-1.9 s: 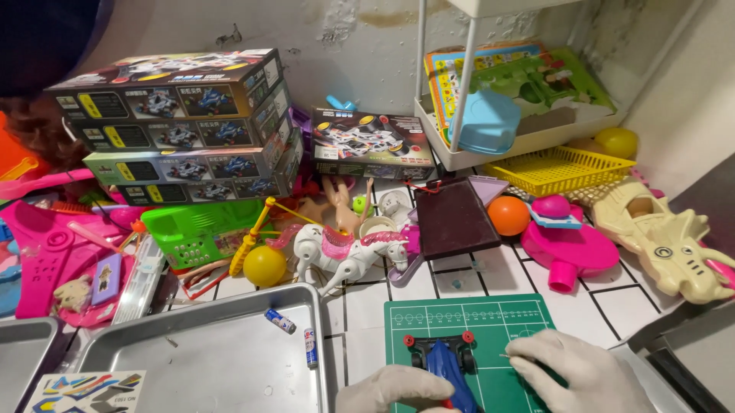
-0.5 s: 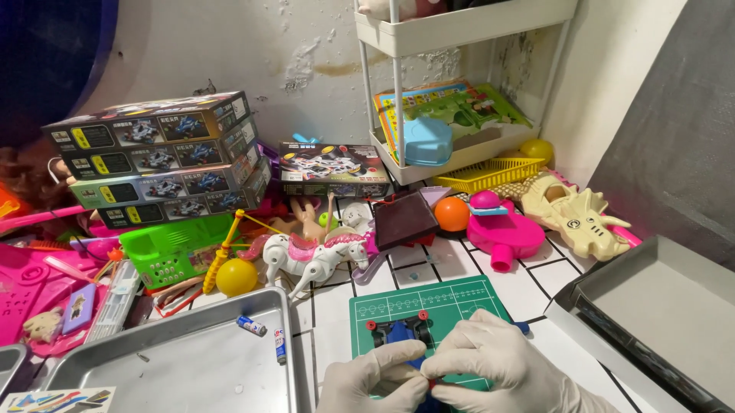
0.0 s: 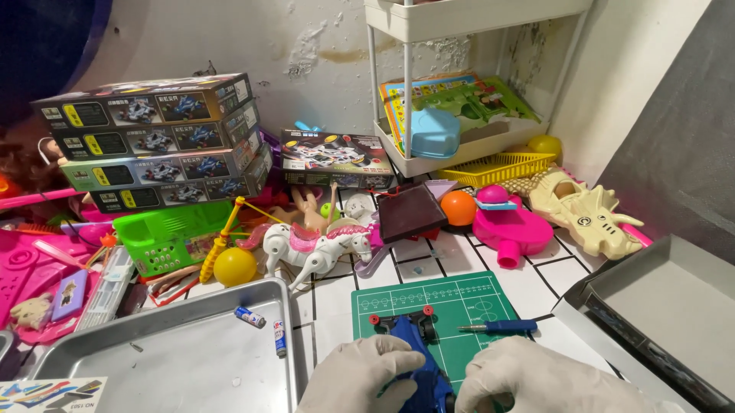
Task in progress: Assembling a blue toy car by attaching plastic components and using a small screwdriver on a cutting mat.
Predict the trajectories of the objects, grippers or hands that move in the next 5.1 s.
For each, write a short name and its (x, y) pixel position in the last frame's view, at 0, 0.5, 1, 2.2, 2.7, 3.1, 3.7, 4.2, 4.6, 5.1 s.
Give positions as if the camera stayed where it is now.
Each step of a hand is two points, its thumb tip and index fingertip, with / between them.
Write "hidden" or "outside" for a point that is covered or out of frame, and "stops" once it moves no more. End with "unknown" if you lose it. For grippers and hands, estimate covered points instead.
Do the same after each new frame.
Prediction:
blue toy car: (413, 361) (415, 362) (418, 367) (421, 370) stops
small red plastic roller: (449, 401) outside outside stops
left hand: (412, 384)/(423, 360) (417, 396)/(429, 369) (418, 397)/(428, 375) stops

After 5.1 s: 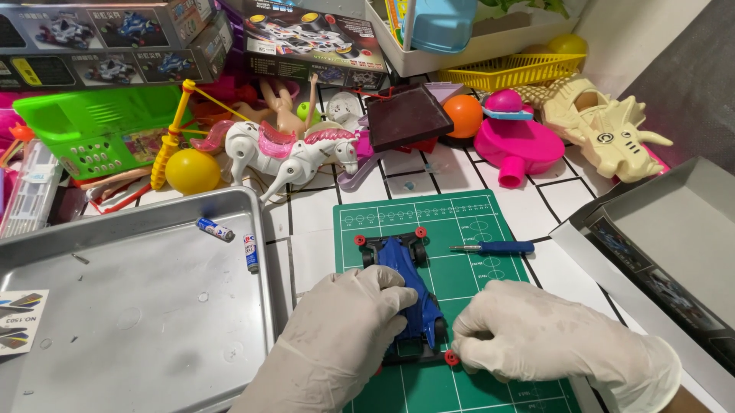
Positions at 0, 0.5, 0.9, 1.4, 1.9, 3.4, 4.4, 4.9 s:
left hand: (403, 317)/(414, 299) (403, 317)/(414, 298) (401, 315)/(414, 300) (402, 317)/(414, 298) (401, 320)/(411, 301) (398, 322)/(406, 306) stops
right hand: (471, 352)/(498, 363) (455, 349)/(459, 362) (461, 350)/(478, 361) (459, 349)/(481, 361) (457, 366)/(439, 357) (463, 355)/(453, 354) (459, 360)/(444, 353) (456, 362)/(444, 354)

